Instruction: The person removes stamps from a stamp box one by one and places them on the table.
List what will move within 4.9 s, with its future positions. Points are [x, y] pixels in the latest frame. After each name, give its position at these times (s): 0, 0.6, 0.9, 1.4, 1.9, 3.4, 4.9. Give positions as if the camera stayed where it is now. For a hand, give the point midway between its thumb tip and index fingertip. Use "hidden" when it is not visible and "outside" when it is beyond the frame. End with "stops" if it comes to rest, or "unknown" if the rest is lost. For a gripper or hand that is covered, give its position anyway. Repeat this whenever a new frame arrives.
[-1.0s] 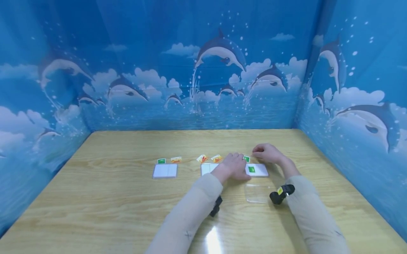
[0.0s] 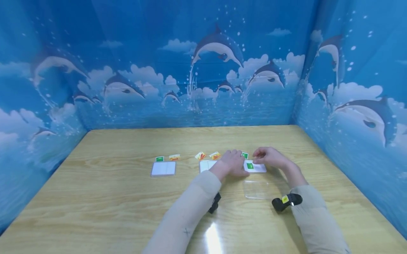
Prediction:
green stamp with white border: [250, 166] [250, 166] [250, 166] [250, 166] [250, 167] [255, 154] [254, 157]
right hand: [253, 159] [252, 163] [251, 164] [251, 165] [254, 165] [259, 153] [258, 153]

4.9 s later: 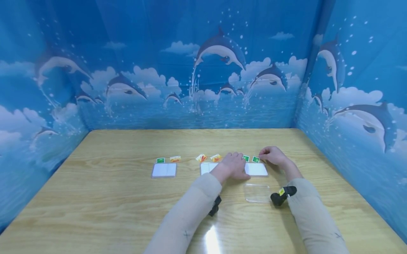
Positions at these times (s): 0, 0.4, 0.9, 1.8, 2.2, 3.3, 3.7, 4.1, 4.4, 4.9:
clear plastic box lid: [258, 193] [258, 193] [258, 193] [258, 193] [258, 193] [257, 194] [257, 193] [257, 190] [256, 183] [257, 175]
left hand: [247, 170] [247, 169] [244, 166] [243, 166] [245, 176] [251, 195] [250, 196] [249, 193] [247, 186] [247, 177]
right hand: [259, 156] [260, 155] [263, 155] [262, 161] [261, 173] [262, 193] [262, 193] [262, 188] [261, 183] [262, 176]

